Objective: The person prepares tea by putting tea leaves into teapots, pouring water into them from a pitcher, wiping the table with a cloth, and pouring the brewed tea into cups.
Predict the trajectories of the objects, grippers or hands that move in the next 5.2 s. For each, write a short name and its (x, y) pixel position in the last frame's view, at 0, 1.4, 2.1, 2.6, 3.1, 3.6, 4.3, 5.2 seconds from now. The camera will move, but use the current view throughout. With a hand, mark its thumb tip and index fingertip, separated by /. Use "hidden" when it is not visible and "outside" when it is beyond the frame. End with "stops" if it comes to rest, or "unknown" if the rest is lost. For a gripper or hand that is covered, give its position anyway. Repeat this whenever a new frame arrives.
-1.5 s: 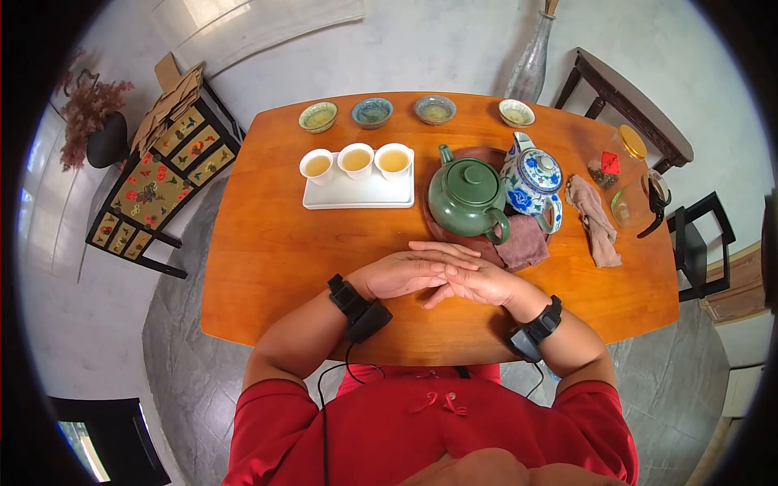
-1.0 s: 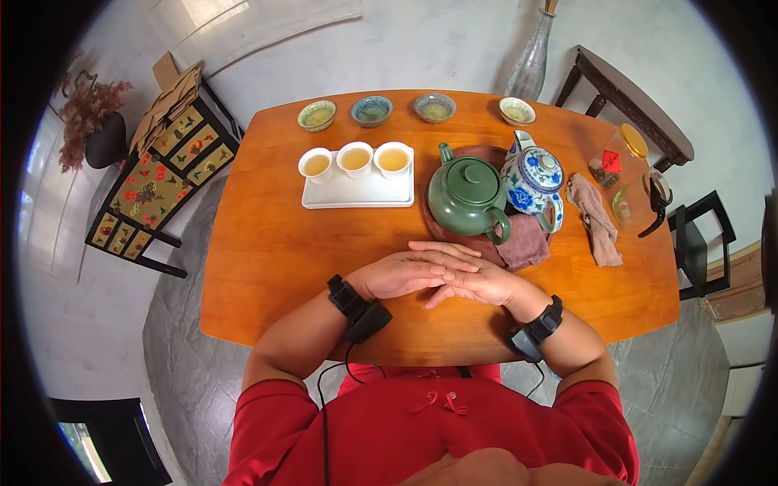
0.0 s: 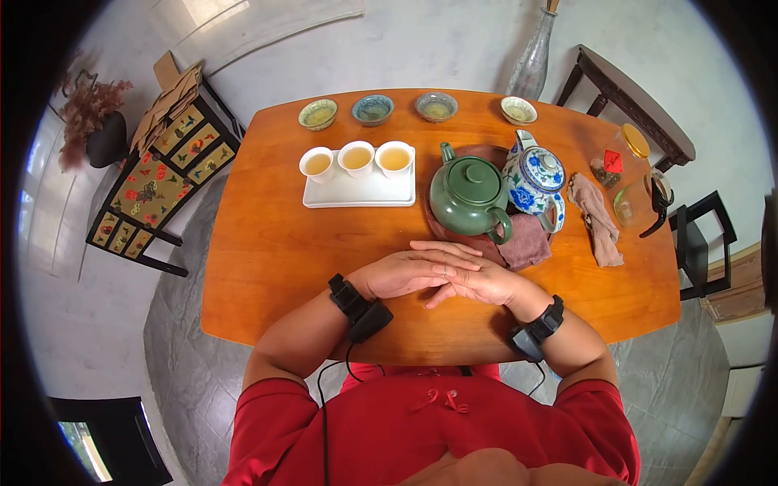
left hand: (448, 267)/(476, 268) (423, 249)/(447, 247) (452, 278)/(473, 270) (451, 283)/(475, 271) (451, 276)/(478, 270) (448, 279)/(474, 265) (449, 279)/(472, 273) (446, 263)/(475, 265)
right hand: (448, 268)/(419, 244) (450, 265)/(418, 244) (442, 266)/(417, 243) (442, 270)/(414, 247) (449, 270)/(415, 246) (447, 272)/(416, 245) (441, 287)/(418, 244) (447, 267)/(418, 243)

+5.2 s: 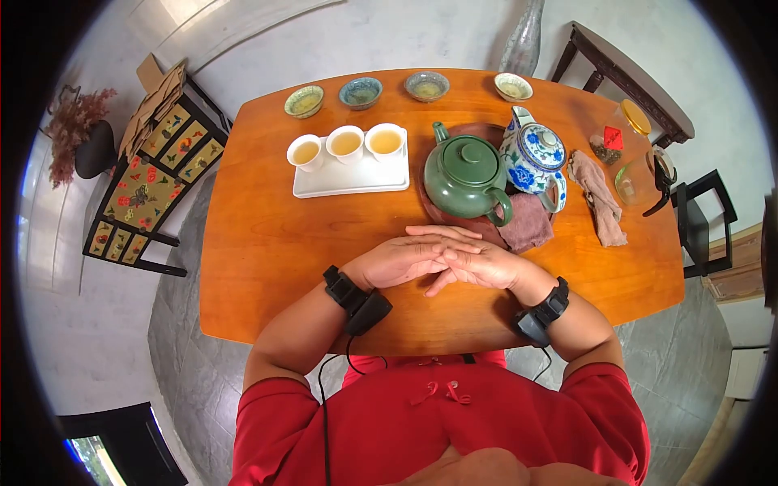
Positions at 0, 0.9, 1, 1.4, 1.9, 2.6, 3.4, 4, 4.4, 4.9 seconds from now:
right hand: (446, 254)/(414, 229) (447, 243)/(412, 229) (447, 242)/(412, 227) (449, 245)/(413, 227) (451, 250)/(413, 227) (452, 244)/(412, 227) (450, 244)/(412, 227) (444, 242)/(412, 226) (450, 248)/(414, 227) (452, 239)/(411, 228)

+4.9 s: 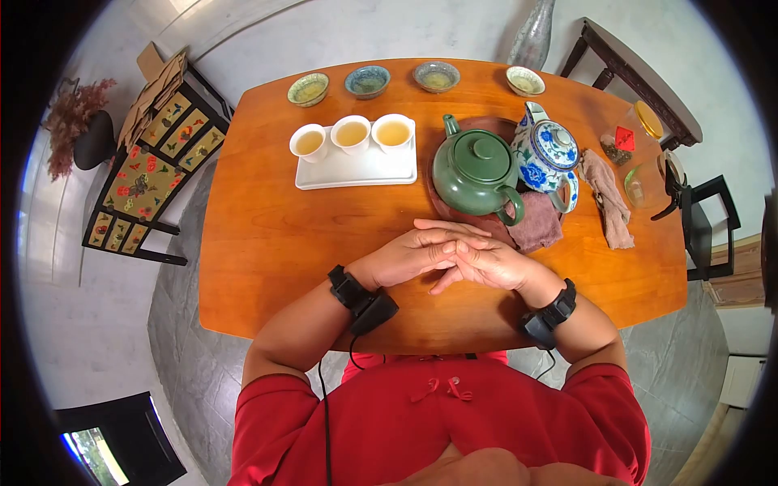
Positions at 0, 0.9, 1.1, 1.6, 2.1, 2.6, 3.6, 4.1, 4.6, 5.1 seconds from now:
green ceramic teapot: (475, 171) (475, 171) (475, 171) (475, 171) (475, 171) (475, 171) (479, 176) (481, 178) (487, 171) (484, 107)
left hand: (460, 242)/(484, 241) (452, 247)/(479, 246) (453, 245)/(479, 246) (451, 251)/(478, 251) (458, 256)/(479, 257) (451, 275)/(479, 259) (453, 253)/(473, 250) (454, 253)/(474, 250) (453, 253)/(473, 250) (449, 249)/(470, 244)

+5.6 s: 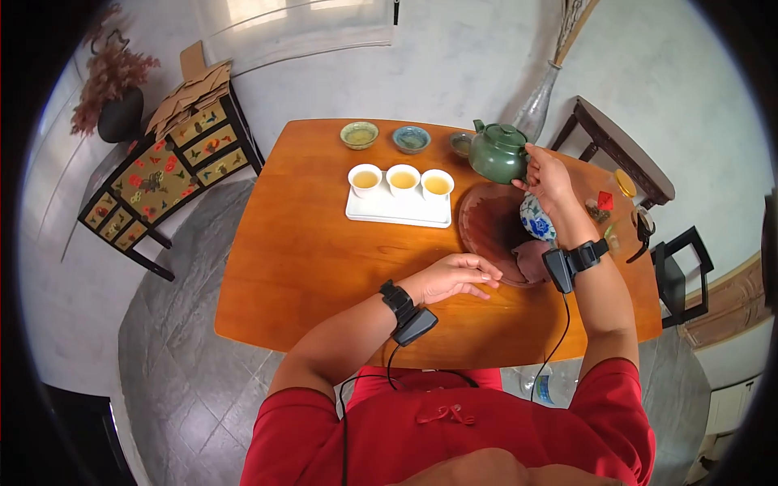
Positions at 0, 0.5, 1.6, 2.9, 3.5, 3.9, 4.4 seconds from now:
green ceramic teapot: (500, 154) hidden (476, 135) (421, 119) (386, 127) (408, 91) (565, 113)

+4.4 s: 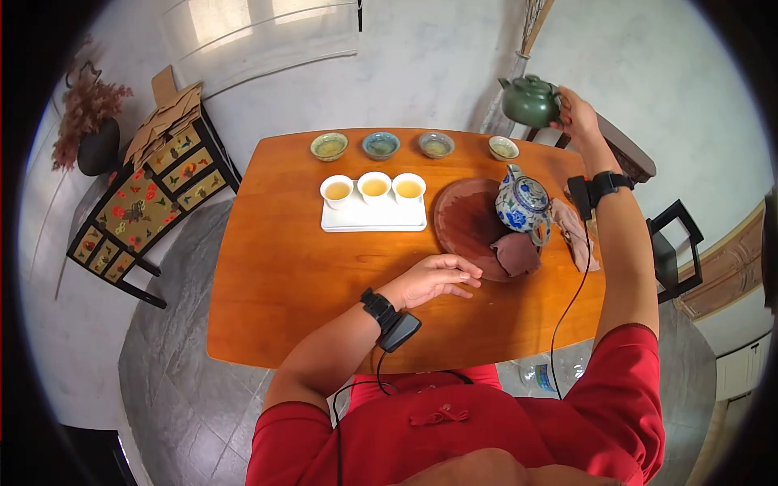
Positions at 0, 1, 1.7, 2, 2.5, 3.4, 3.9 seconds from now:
green ceramic teapot: (531, 102) (535, 154) (547, 132) (542, 151) (481, 218) (472, 217) (472, 217)
left hand: (463, 273)/(475, 272) (463, 273)/(475, 271) (463, 273)/(475, 273) (455, 287)/(457, 292) (455, 291)/(448, 297) (540, 384)/(541, 399) outside
right hand: (560, 85)/(569, 104) (548, 130)/(548, 142) (581, 132)/(582, 150) (598, 156)/(598, 184) (523, 214)/(522, 240) (511, 223)/(507, 237) (510, 223)/(508, 235)

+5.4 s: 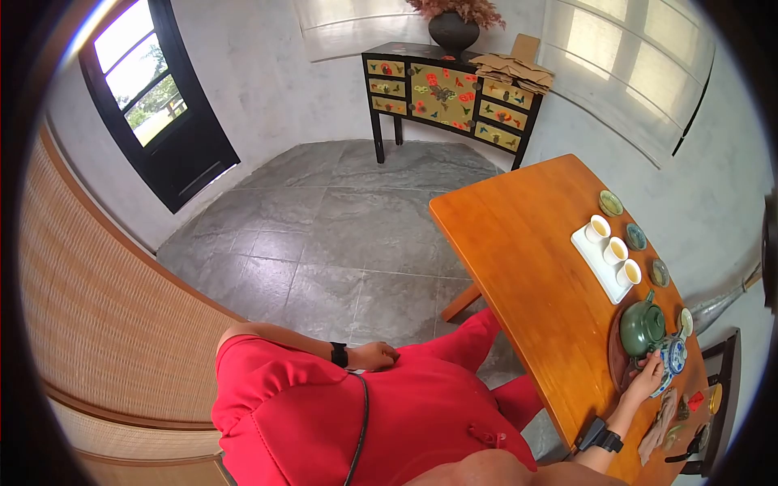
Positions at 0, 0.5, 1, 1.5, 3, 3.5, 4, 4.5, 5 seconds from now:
left hand: (394, 361)/(393, 368) (386, 366)/(380, 368) (356, 360)/(351, 355) (426, 381)/(419, 378) (417, 343)/(450, 336) (421, 343)/(453, 334) stops

